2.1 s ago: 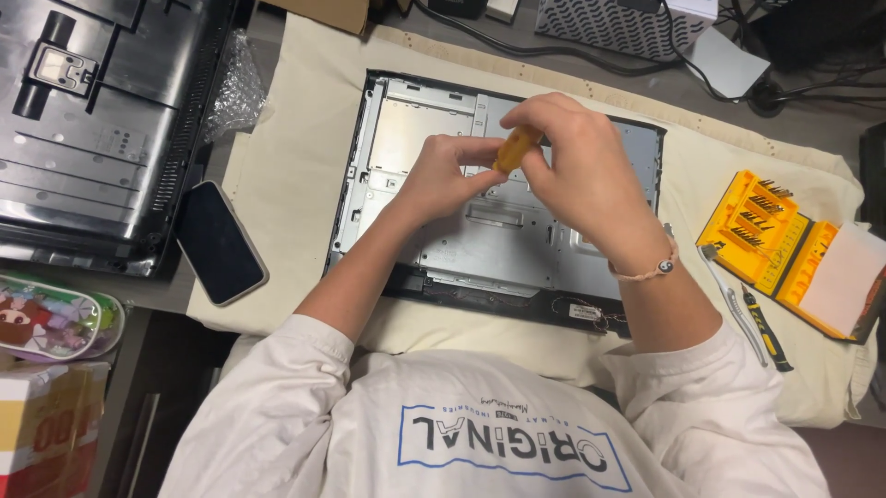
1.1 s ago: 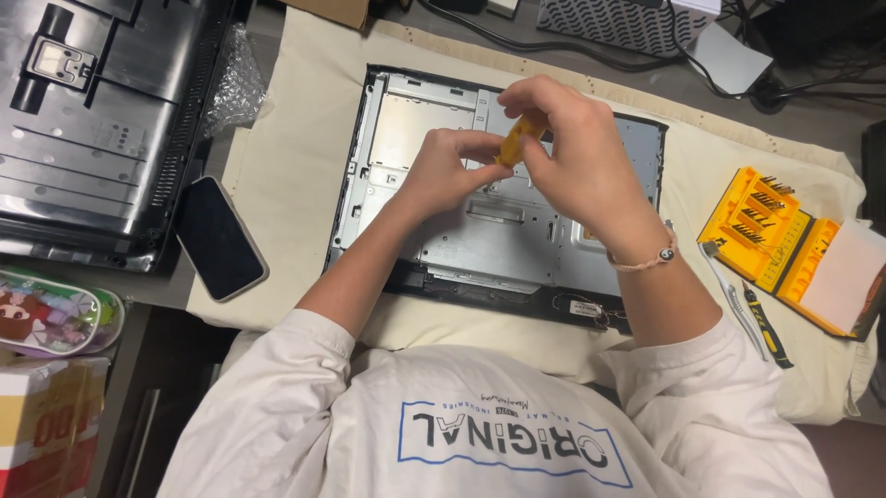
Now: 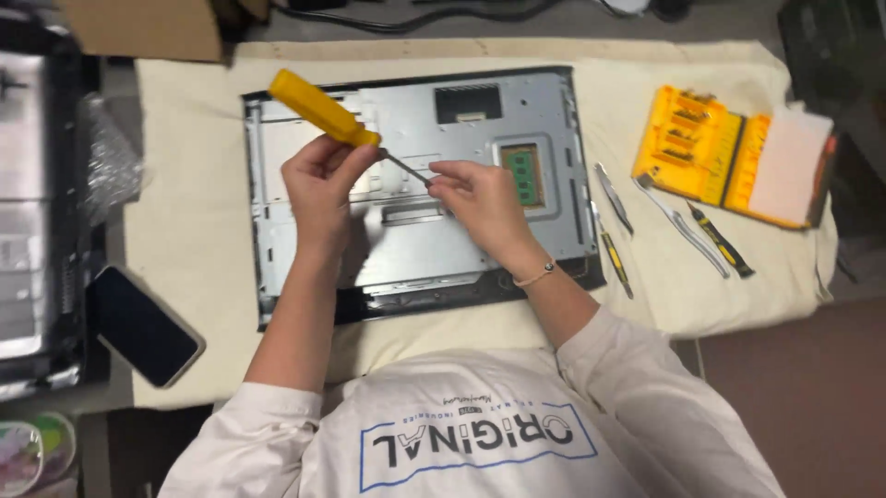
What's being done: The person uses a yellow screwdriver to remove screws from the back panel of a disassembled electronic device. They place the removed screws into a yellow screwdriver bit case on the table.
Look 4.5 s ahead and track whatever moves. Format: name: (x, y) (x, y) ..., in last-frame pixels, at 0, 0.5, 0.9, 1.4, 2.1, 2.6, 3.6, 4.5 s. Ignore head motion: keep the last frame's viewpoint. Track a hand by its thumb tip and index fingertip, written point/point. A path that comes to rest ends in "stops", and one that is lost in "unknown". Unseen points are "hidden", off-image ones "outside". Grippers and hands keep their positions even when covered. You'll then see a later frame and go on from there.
yellow-handled screwdriver: (349, 127) (427, 151) (464, 162) (471, 174) (456, 262) (369, 199) (332, 215) (330, 198)
small screw: (428, 183) (730, 118) (712, 120) hidden hidden hidden hidden hidden
left hand: (379, 144)/(364, 123) (451, 176)/(441, 155) (488, 191)/(478, 173) (493, 200)/(484, 181) (436, 274)/(431, 252) (367, 226)/(374, 210) (350, 232)/(328, 179) (338, 218)/(324, 190)
right hand: (433, 193)/(430, 167) (731, 125)/(744, 105) (717, 128)/(725, 106) (713, 130)/(726, 113) (444, 276)/(452, 243) (349, 181)/(370, 160) (317, 222)/(322, 188) (326, 203)/(357, 197)

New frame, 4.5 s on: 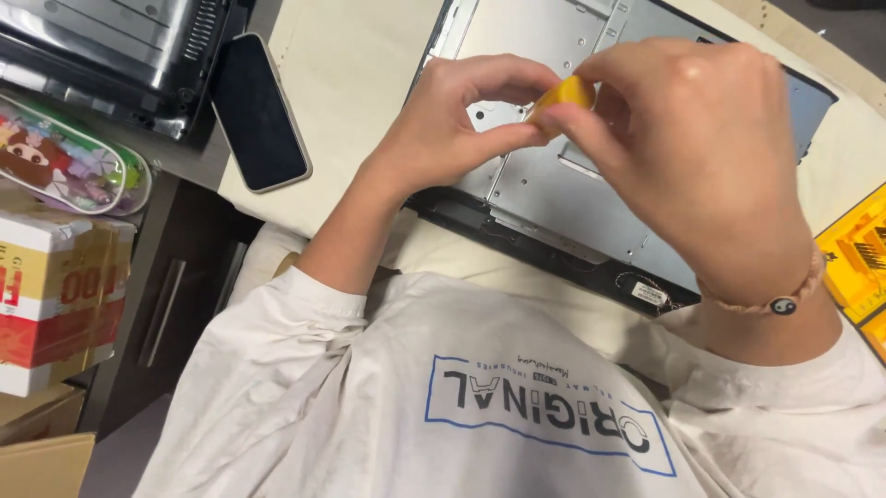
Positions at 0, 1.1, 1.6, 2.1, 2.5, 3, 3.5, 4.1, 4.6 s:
left hand: (549, 132)/(559, 91) (560, 149)/(578, 75) (550, 141)/(574, 75) (552, 145)/(572, 85) (569, 148)/(585, 77) (558, 148)/(579, 82) (555, 144)/(584, 79) (561, 148)/(579, 84) (552, 145)/(576, 88)
right hand: (547, 107)/(586, 119) (566, 119)/(563, 90) (579, 108)/(578, 82) (559, 131)/(556, 93) (569, 119)/(570, 83) (562, 119)/(557, 85) (576, 120)/(571, 93) (566, 113)/(569, 75) (567, 101)/(593, 63)

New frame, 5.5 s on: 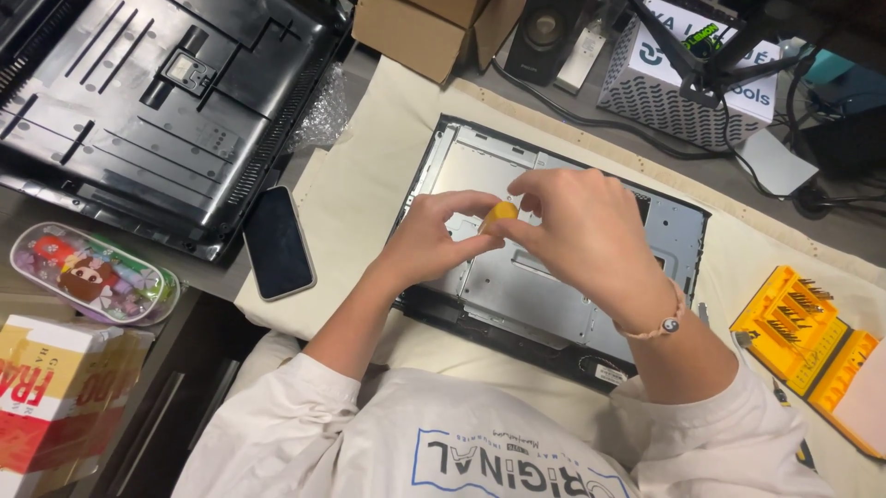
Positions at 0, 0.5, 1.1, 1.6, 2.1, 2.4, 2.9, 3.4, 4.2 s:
right hand: (499, 227)/(514, 196) (511, 235)/(499, 210) (502, 219)/(514, 209) (496, 223)/(507, 206) stops

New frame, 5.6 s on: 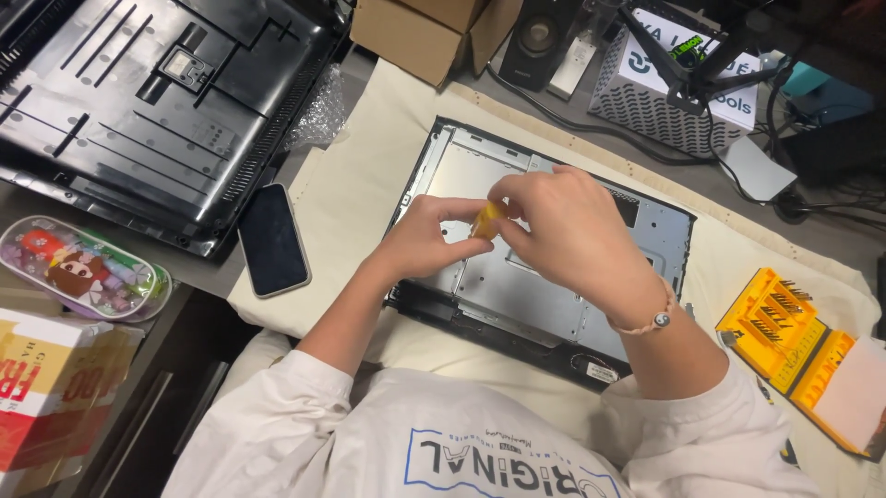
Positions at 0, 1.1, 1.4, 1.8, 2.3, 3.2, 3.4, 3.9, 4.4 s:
yellow-handled screwdriver: (483, 224) (483, 226) (485, 229) (489, 230) (486, 209) (501, 174) (545, 232) (574, 291) (575, 306)
small screw: hidden hidden hidden hidden hidden (545, 258) (682, 292) (798, 305) hidden
left hand: (494, 248)/(501, 209) (501, 254)/(503, 216) (494, 259)/(501, 218) (487, 252)/(495, 224) (489, 238)/(495, 207) (520, 210)/(515, 182) (538, 257)/(543, 226) (563, 304)/(562, 283) (565, 319)/(566, 301)
right hand: (504, 224)/(504, 205) (493, 229)/(490, 208) (507, 226)/(501, 208) (526, 219)/(494, 215) (541, 222)/(508, 150) (548, 263)/(548, 254) (679, 296)/(681, 290) (791, 312)/(796, 305) (820, 311)/(814, 307)

